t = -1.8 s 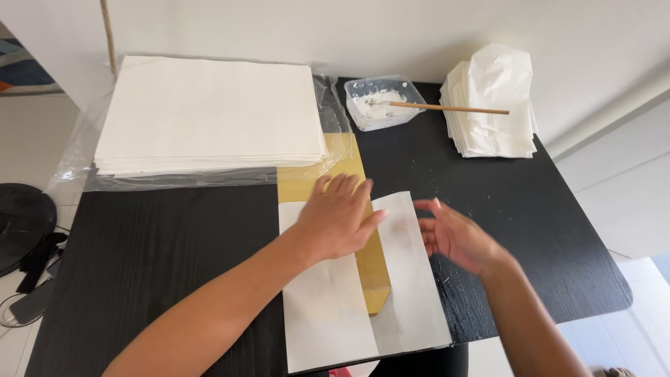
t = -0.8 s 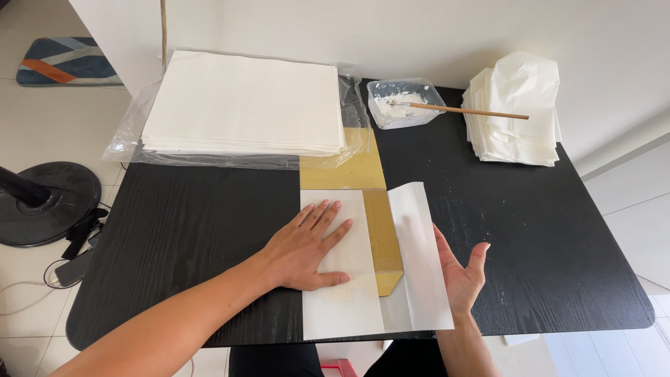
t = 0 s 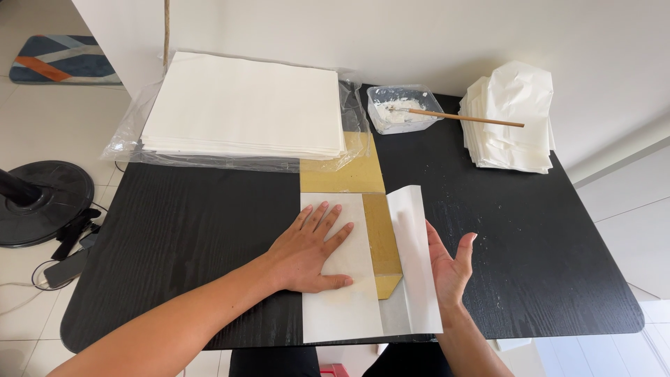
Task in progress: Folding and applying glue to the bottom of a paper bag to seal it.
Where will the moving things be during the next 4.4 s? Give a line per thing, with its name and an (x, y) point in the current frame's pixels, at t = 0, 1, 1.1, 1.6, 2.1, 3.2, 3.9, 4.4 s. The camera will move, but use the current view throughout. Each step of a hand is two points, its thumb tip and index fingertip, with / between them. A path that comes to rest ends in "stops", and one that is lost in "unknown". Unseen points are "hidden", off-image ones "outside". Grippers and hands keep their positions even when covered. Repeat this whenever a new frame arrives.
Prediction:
right hand: (470, 232)/(412, 216) (377, 332)/(384, 256) (380, 345)/(395, 283) (428, 308)/(444, 296) (510, 273)/(435, 248) (407, 251)/(422, 228) (429, 317)/(444, 256) (483, 239)/(425, 224)

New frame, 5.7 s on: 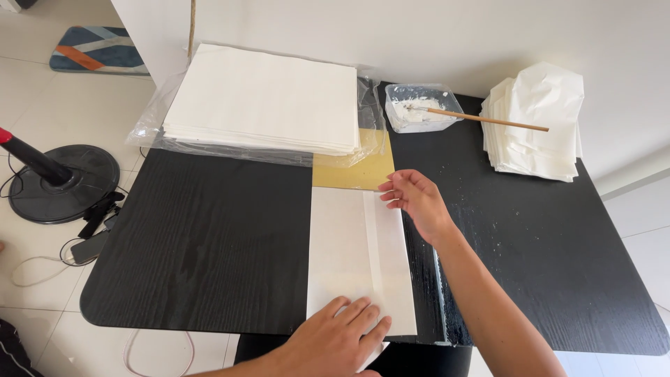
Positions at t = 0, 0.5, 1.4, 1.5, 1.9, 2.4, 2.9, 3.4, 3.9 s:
white paper bag: (360, 260) (359, 261) (353, 278) (353, 279) (351, 280) (352, 278) (347, 274) stops
yellow cardboard template: (352, 173) (358, 175) (352, 189) (352, 190) (351, 187) (351, 187) (348, 184) stops
left hand: (384, 376)/(386, 320) outside/(376, 345) (343, 360)/(333, 293) (345, 362)/(335, 298) (338, 352)/(335, 296) (326, 314)/(338, 286) (326, 276)/(324, 246) (322, 271)/(337, 261) (334, 277)/(344, 264)
right hand: (396, 176)/(389, 179) (380, 300)/(380, 255) (400, 342)/(395, 329) (398, 341)/(397, 333) (406, 352)/(388, 303) (401, 331)/(389, 284) (384, 294)/(388, 259) (374, 290)/(378, 267) (369, 303)/(363, 276)

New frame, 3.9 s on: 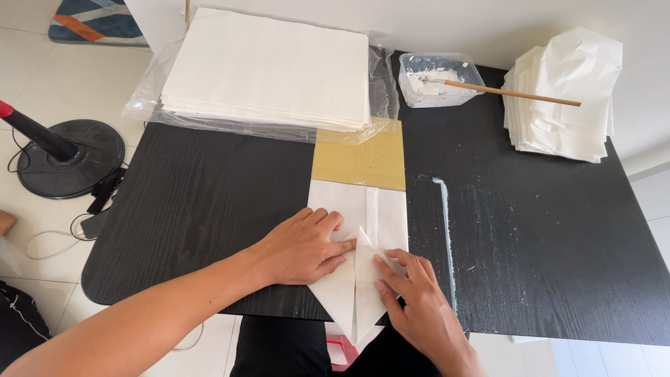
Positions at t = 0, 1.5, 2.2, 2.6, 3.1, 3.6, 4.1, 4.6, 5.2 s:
white paper bag: (358, 254) (358, 254) (359, 240) (361, 230) (361, 229) (361, 230) (359, 233) (356, 258) (359, 263)
yellow cardboard template: (359, 161) (360, 160) (361, 150) (362, 144) (362, 142) (362, 144) (363, 145) (359, 164) (359, 164)
left hand: (343, 259)/(354, 246) (335, 286)/(344, 259) (351, 297)/(354, 220) (355, 298)/(357, 207) (356, 302)/(359, 204) (354, 309)/(359, 204) (338, 342)/(347, 253) (330, 323)/(342, 304) (336, 326)/(345, 319)
right hand: (379, 287)/(374, 259) (384, 291)/(386, 255) (368, 290)/(378, 241) (358, 300)/(377, 228) (354, 305)/(372, 211) (354, 314)/(366, 207) (356, 331)/(379, 243) (376, 326)/(367, 317) (378, 329)/(373, 323)

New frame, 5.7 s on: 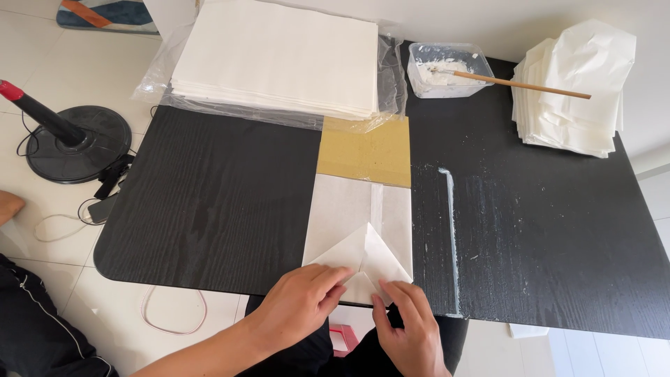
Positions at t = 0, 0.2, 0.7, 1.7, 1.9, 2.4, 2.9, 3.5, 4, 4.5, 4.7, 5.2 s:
white paper bag: (360, 241) (358, 240) (359, 238) (359, 243) (358, 244) (358, 243) (359, 237) (360, 234) (363, 219) (367, 219) stops
left hand: (342, 288)/(351, 274) (347, 279)/(344, 274) (352, 275)/(344, 233) (338, 249)/(338, 256) (332, 249)/(335, 259) (331, 270)/(339, 267) (347, 288)/(357, 273) (358, 269)/(360, 239) (363, 249)/(359, 188) (356, 262)/(374, 211) (360, 246)/(374, 220) (359, 240)/(339, 235)
right hand: (376, 298)/(381, 285) (374, 287)/(377, 273) (367, 278)/(381, 249) (381, 259)/(373, 260) (380, 264)/(368, 262) (383, 284)/(358, 276) (369, 292)/(361, 271) (366, 267)/(370, 265) (497, 154)/(498, 171) (525, 103)/(523, 109) (520, 85)/(517, 85) (509, 66)/(508, 80)

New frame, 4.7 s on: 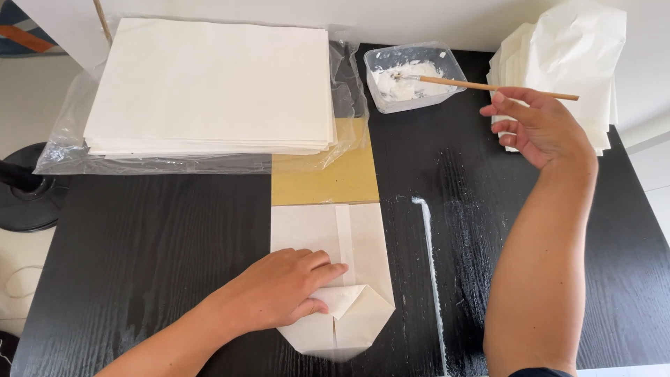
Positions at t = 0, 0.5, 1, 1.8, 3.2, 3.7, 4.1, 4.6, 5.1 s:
wooden glue brush: (485, 87) (488, 88) (488, 85) (469, 65) (496, 83) (451, 213) (451, 228) (469, 225) (461, 222)
left hand: (326, 310)/(341, 273) (326, 300)/(301, 298) (303, 287)/(315, 283) (329, 282)/(308, 291) (317, 277)/(304, 289) (308, 284)/(302, 290) (304, 281)/(309, 284) stops
right hand: (494, 97)/(493, 94) (480, 76)/(480, 91) (511, 75)/(500, 77) (472, 62)/(457, 65) (504, 53)/(507, 66) (403, 240)/(413, 237) (399, 252)/(410, 248) (412, 243)/(423, 237) (406, 239)/(423, 233)

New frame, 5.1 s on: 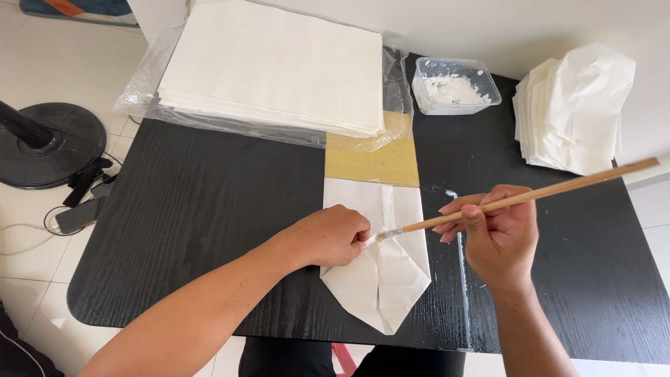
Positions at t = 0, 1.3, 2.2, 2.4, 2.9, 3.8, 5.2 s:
wooden glue brush: (515, 199) (521, 220) (524, 242) (502, 233) (498, 233) (520, 245) (500, 236)
left hand: (357, 246)/(356, 250) (357, 245)/(353, 252) (352, 255)/(350, 252) (347, 258)/(346, 253) (345, 267)/(346, 253) stops
right hand: (473, 204)/(485, 203) (471, 220)/(482, 217) (488, 242)/(495, 239) (450, 234)/(459, 231) (449, 235)/(461, 231) (474, 238)/(488, 241) (470, 228)/(479, 234)

